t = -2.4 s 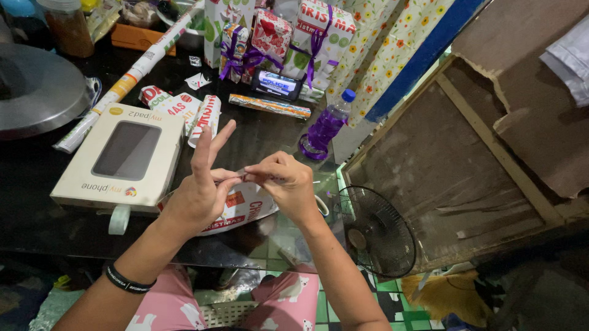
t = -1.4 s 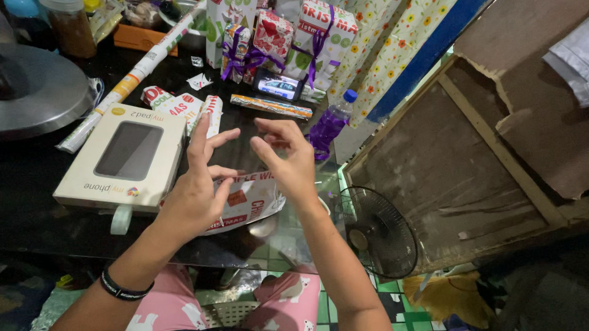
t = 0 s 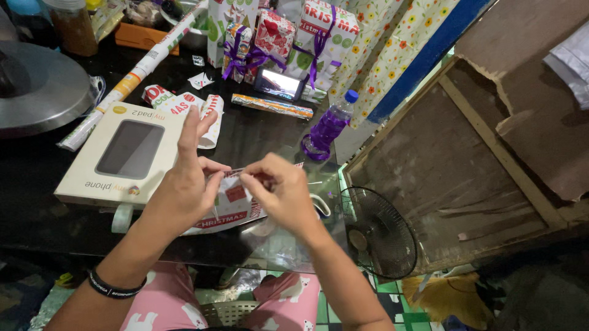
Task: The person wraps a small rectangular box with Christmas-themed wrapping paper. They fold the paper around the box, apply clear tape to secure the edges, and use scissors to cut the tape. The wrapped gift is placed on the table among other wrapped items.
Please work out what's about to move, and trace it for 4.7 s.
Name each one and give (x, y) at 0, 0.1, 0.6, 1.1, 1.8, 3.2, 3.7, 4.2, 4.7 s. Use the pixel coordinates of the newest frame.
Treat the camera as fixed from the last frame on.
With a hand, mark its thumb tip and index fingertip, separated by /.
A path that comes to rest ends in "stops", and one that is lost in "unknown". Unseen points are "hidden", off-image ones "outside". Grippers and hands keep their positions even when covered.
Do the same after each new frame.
left hand: (222, 174)/(190, 109) (220, 173)/(186, 107) (216, 172)/(180, 105) (213, 173)/(171, 106) (215, 175)/(165, 107) (212, 182)/(192, 94) (218, 174)/(205, 94) (237, 179)/(224, 97) (236, 179)/(227, 98)
right hand: (244, 177)/(246, 174) (241, 178)/(243, 176) (232, 174)/(228, 175) (229, 172)/(235, 177) (232, 177)/(228, 168) (278, 170)/(270, 151) (258, 175)/(258, 152) (247, 176)/(249, 149) (252, 175)/(261, 147)

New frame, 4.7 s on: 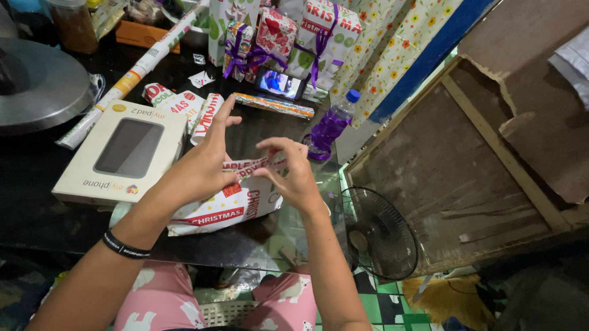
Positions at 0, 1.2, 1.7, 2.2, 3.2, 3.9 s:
Christmas-paper wrapped gift: (225, 197) (226, 197) (226, 197) (228, 196) (227, 193) (217, 185)
left hand: (236, 179)/(228, 97) (230, 179)/(230, 93) (234, 182)/(230, 92) (239, 177)/(243, 102) (238, 170)/(250, 148) (218, 164)/(242, 149)
right hand: (253, 175)/(263, 147) (254, 174)/(250, 164) (250, 178)/(249, 171) (271, 141)/(276, 127) (290, 147)/(289, 146) (252, 181)/(249, 180)

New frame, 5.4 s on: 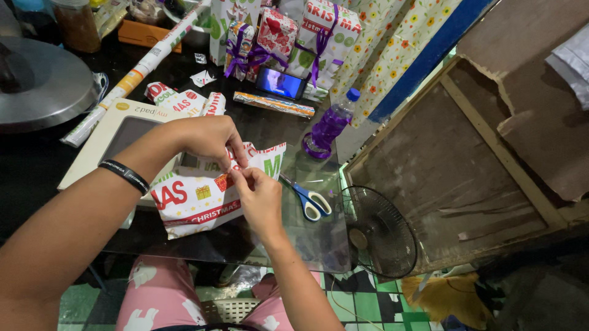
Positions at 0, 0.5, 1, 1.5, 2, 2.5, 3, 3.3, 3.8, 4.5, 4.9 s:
Christmas-paper wrapped gift: (215, 190) (214, 191) (218, 189) (223, 190) (222, 183) (219, 184) (200, 184) (193, 179) stops
roll of clear tape: (129, 219) (129, 219) (129, 219) (129, 219) (129, 219) (129, 219) (129, 219) (129, 219) (126, 214) (113, 213) (98, 212)
left hand: (225, 172)/(242, 164) (223, 171)/(242, 166) (228, 175)/(240, 168) (234, 175)/(246, 166) (222, 162)/(233, 120) (166, 170)/(173, 147) (152, 175)/(146, 146) (114, 180)/(112, 156) (135, 214)/(110, 203) (105, 201)/(114, 203) (91, 195)/(102, 201)
right hand: (234, 172)/(236, 179) (231, 176)/(246, 187) (266, 176)/(276, 176) (283, 171)/(290, 168) (278, 179)/(282, 166) (266, 191)/(268, 183) (257, 172)/(257, 165) (266, 171)/(266, 155) (270, 177)/(276, 160) (241, 213)/(245, 196) (237, 215)/(242, 198)

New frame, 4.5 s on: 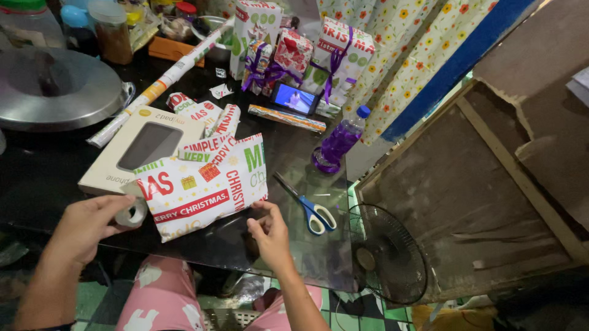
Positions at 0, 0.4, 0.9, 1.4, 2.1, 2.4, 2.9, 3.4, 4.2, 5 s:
roll of clear tape: (131, 212) (117, 211) (115, 224) (183, 266) (204, 256) (222, 265) (239, 266) (252, 265) (247, 243) (255, 243)
blue and white scissors: (309, 207) (309, 207) (309, 207) (309, 207) (309, 207) (309, 207) (309, 207) (309, 207) (309, 213) (309, 239)
left hand: (125, 200)/(132, 203) (112, 194)/(122, 200) (110, 208)/(120, 192) (193, 272)/(191, 232) (216, 254)/(221, 235) (230, 254)/(234, 242) (248, 257)/(244, 252) (257, 258)/(256, 251) (264, 221)/(269, 207) (265, 226)/(274, 207)
right hand: (249, 221)/(255, 205) (245, 223)/(251, 206) (241, 225)/(243, 213) (205, 249)/(199, 244) (224, 250)/(227, 250) (242, 248)/(253, 249) (246, 258)/(249, 245) (253, 261)/(256, 248) (319, 233)/(327, 225) (324, 266)/(325, 254)

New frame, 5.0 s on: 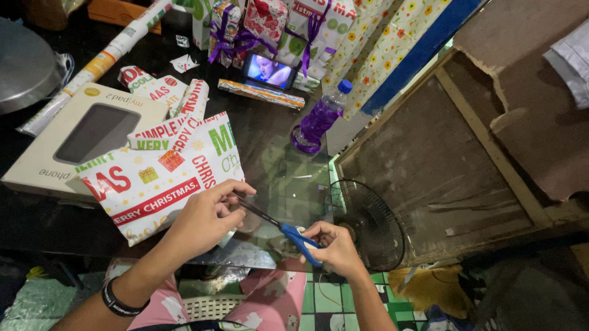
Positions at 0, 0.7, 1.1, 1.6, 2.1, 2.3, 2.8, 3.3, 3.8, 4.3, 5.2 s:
Christmas-paper wrapped gift: (166, 175) (166, 175) (166, 175) (166, 175) (166, 175) (166, 175) (166, 175) (166, 175) (166, 175) (180, 175) (231, 205)
roll of clear tape: (226, 236) (231, 240) (240, 243) (228, 257) (83, 269) (50, 255) (64, 201) (44, 223) stops
blue and white scissors: (285, 230) (292, 242) (289, 245) (313, 221) (308, 222) stops
left hand: (238, 215)/(247, 194) (240, 225)/(254, 183) (243, 233)/(263, 191) (235, 244)/(237, 190) (77, 244)/(17, 178) (48, 227)/outside (81, 178)/outside (54, 220)/outside (122, 257)/(85, 190) (165, 147)/(124, 76) (187, 207)/(178, 126)
right hand: (304, 251)/(305, 238) (309, 260)/(312, 247) (309, 260)/(311, 251) (321, 233)/(326, 221) (130, 296)/(137, 250) (56, 268)/(66, 248) (61, 207)/(70, 205) (121, 209)/(116, 200) (157, 205)/(152, 204) (247, 193)/(248, 186) (279, 198)/(317, 164)

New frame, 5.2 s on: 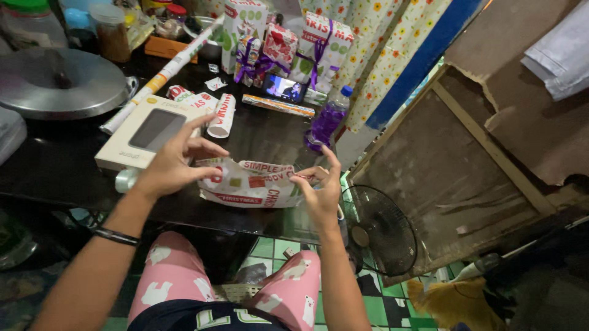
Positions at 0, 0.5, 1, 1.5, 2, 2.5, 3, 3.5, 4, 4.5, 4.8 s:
Christmas-paper wrapped gift: (253, 183) (247, 183) (241, 186) (250, 186) (249, 187) (249, 189) (249, 189) (249, 189) (249, 187) (250, 184) (252, 183)
left hand: (221, 176)/(216, 114) (223, 166)/(207, 122) (223, 160)/(205, 120) (229, 162)/(207, 122) (226, 161)/(207, 123) (225, 161)/(204, 122) (226, 159)/(200, 121) (218, 158)/(199, 122) (230, 163)/(198, 120) stops
right hand: (292, 178)/(322, 148) (290, 172)/(320, 136) (263, 193)/(248, 139) (278, 193)/(306, 127) (269, 170)/(285, 128) (224, 159)/(226, 151) (234, 158)/(228, 143) (227, 157)/(226, 137) (230, 153)/(229, 144) (230, 158)/(232, 152) (231, 163)/(234, 157)

